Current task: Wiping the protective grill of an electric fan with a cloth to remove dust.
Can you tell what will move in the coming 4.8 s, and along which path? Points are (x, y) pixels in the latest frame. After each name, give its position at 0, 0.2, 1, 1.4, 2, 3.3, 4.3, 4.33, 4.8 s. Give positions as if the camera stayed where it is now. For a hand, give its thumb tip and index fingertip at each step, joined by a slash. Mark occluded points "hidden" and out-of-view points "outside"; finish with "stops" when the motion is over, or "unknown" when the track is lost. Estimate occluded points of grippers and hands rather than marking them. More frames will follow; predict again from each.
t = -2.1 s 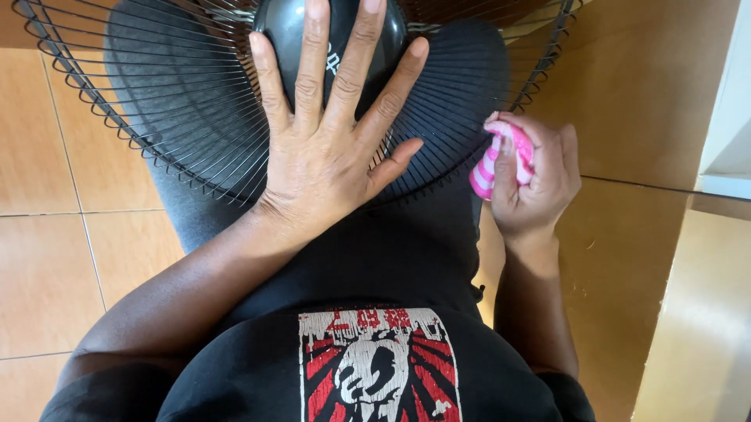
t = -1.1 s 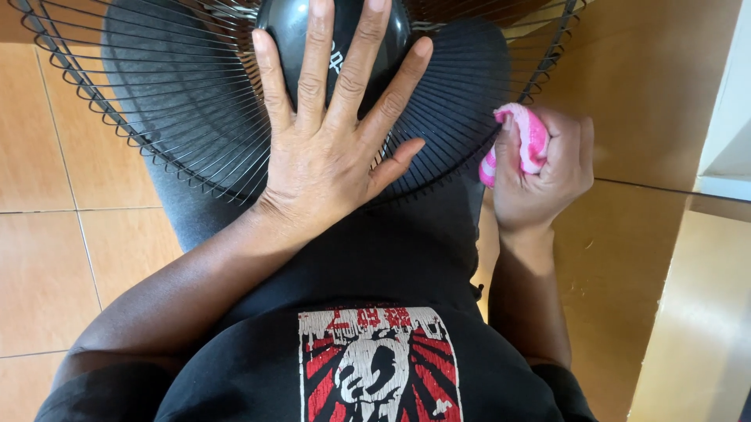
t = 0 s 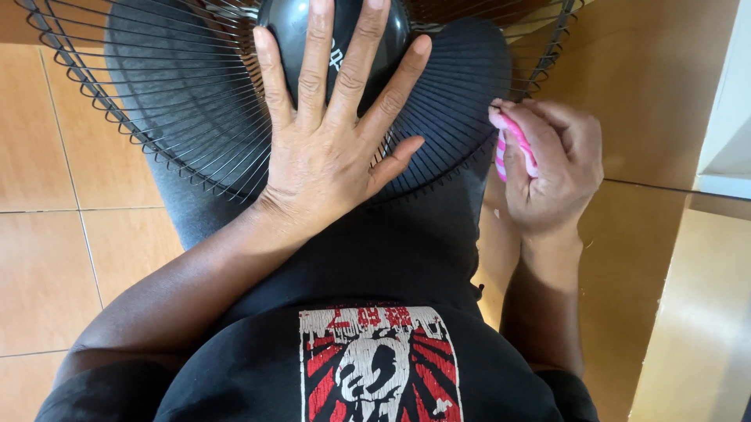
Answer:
pink and white striped cloth: (512, 144) (517, 143) (500, 143) (420, 114) (444, 118) (509, 145) (512, 162) stops
left hand: (420, 133)/(426, 43) (419, 134)/(429, 45) (419, 138)/(426, 46) (425, 136)/(386, 29) (424, 135)/(394, 31) (424, 134)/(428, 46) stops
right hand: (503, 120)/(507, 108) (507, 123)/(521, 117) (505, 138)/(509, 108) (423, 92)/(418, 88) (442, 107)/(442, 88) (491, 133)/(518, 126) (514, 138)/(526, 131) (511, 137)/(522, 129) (500, 135)/(521, 131)

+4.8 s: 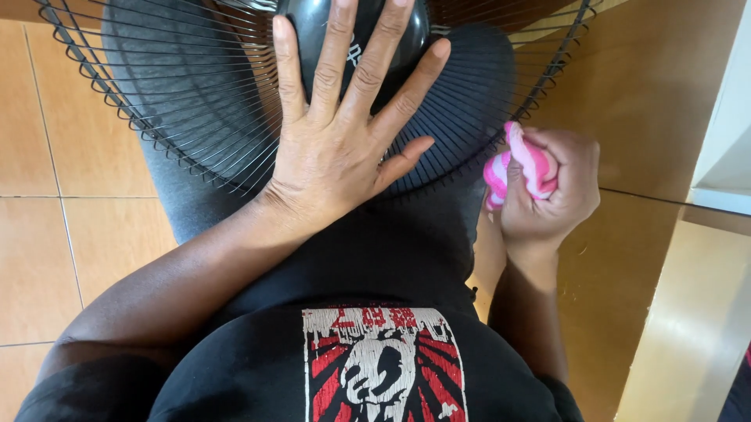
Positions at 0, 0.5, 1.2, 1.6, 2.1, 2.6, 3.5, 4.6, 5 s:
pink and white striped cloth: (521, 166) (506, 164) (506, 152) (505, 152) (447, 122) (510, 153) (542, 172) (505, 156) (501, 164)
left hand: (437, 135)/(448, 48) (435, 134)/(449, 46) (435, 134)/(447, 49) (433, 136)/(448, 45) (435, 138)/(424, 32) (434, 136)/(417, 35) (433, 135)/(414, 31) (434, 135)/(429, 35) (434, 134)/(431, 37)
right hand: (509, 139)/(532, 136) (495, 147)/(504, 128) (504, 139)/(509, 124) (499, 136)/(505, 125) (429, 88)/(452, 94) (509, 150)/(517, 132) (551, 161)/(568, 151) (489, 138)/(510, 135) (483, 148)/(502, 138)

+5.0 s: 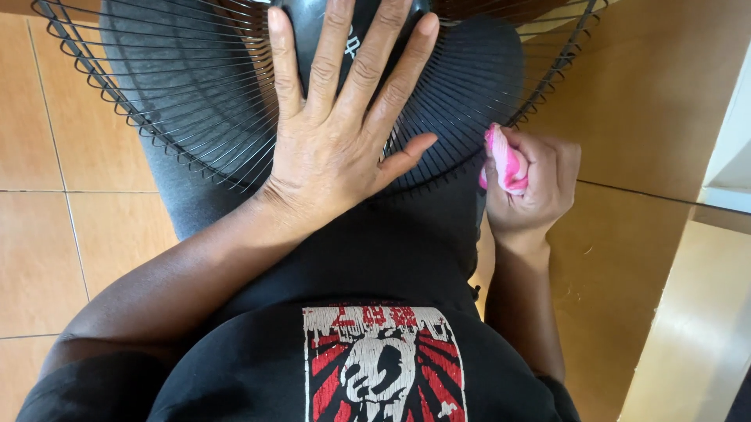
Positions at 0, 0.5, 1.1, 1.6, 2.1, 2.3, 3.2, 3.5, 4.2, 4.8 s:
pink and white striped cloth: (505, 161) (501, 154) (507, 160) (505, 155) (498, 159) (489, 147) (451, 124) (497, 152) (512, 170) (504, 163)
right hand: (487, 143)/(506, 134) (487, 132)/(507, 124) (500, 147)/(505, 131) (484, 137)/(508, 116) (483, 142)/(497, 128) (463, 121)/(490, 126) (431, 98)/(445, 96) (486, 139)/(498, 133) (518, 156)/(527, 135) (490, 145)/(507, 137)

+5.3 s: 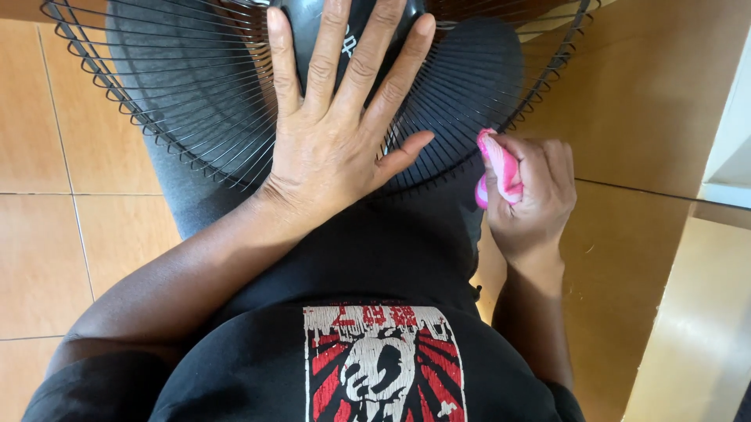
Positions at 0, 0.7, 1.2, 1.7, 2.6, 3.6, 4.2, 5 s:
pink and white striped cloth: (499, 168) (496, 166) (475, 150) (463, 138) (501, 176) (488, 173) (463, 164) (441, 151)
left hand: (435, 126)/(430, 28) (433, 130)/(429, 29) (434, 129)/(432, 28) (436, 133)/(430, 30) (431, 131)/(428, 26) (434, 129)/(431, 26) (439, 138)/(426, 20) (429, 156)/(424, 18)
right hand: (485, 154)/(494, 140) (479, 142)/(495, 137) (445, 137)/(470, 114) (433, 115)/(453, 103) (498, 165)/(509, 143) (481, 158)/(490, 147) (448, 149)/(461, 136) (422, 137)/(434, 119)

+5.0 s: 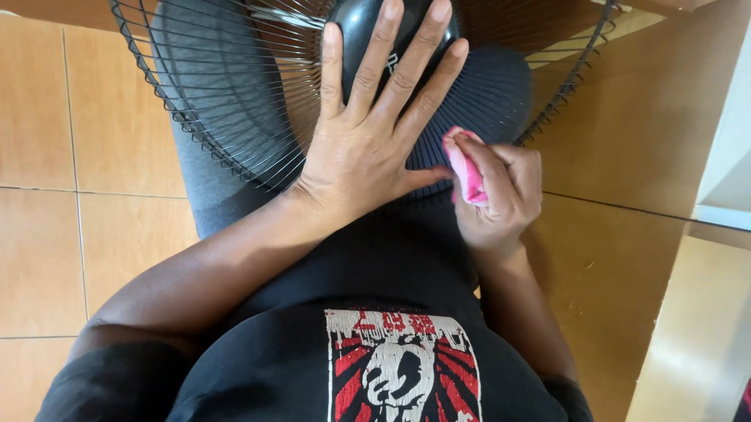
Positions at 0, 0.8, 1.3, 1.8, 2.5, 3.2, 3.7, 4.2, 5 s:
black wire fan grill: (392, 42) (393, 46) (392, 43) (394, 41) (419, 31) (419, 25) (401, 38) (390, 24) (391, 23)
pink and white striped cloth: (466, 165) (443, 156) (460, 158) (497, 203) (541, 187) (631, 100) (612, 95) (519, 86) (530, 76)
left hand: (454, 169)/(462, 42) (452, 147)/(468, 43) (455, 159)/(467, 42) (449, 175)/(468, 41) (186, 11)/outside (248, 116)/(226, 101) (308, 125)/(258, 58) (468, 133)/(481, 15) (468, 136)/(481, 15)
right hand: (447, 151)/(463, 135) (430, 131)/(442, 118) (444, 148)/(447, 127) (482, 175)/(479, 163) (569, 161)/(566, 139) (702, 27)/(723, 6) (634, 44)/(625, 55) (497, 53)/(509, 42) (516, 64)/(529, 36)

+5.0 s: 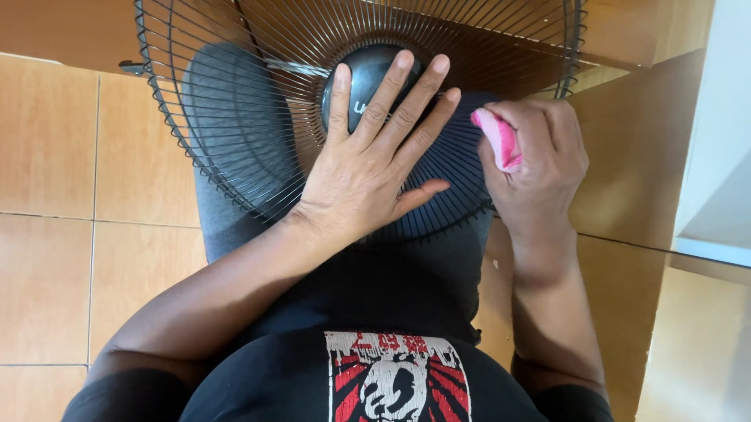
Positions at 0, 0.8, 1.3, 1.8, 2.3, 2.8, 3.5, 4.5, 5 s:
pink and white striped cloth: (499, 138) (494, 147) (518, 144) (483, 146) (560, 166) (550, 158) (497, 151) (552, 178) (545, 167)
right hand: (487, 127)/(494, 107) (464, 138)/(478, 116) (502, 113)/(506, 112) (470, 117)/(470, 117) (565, 142)/(570, 134) (538, 124)/(549, 126) (480, 129)/(482, 128) (542, 153)/(554, 148) (530, 144)/(553, 132)

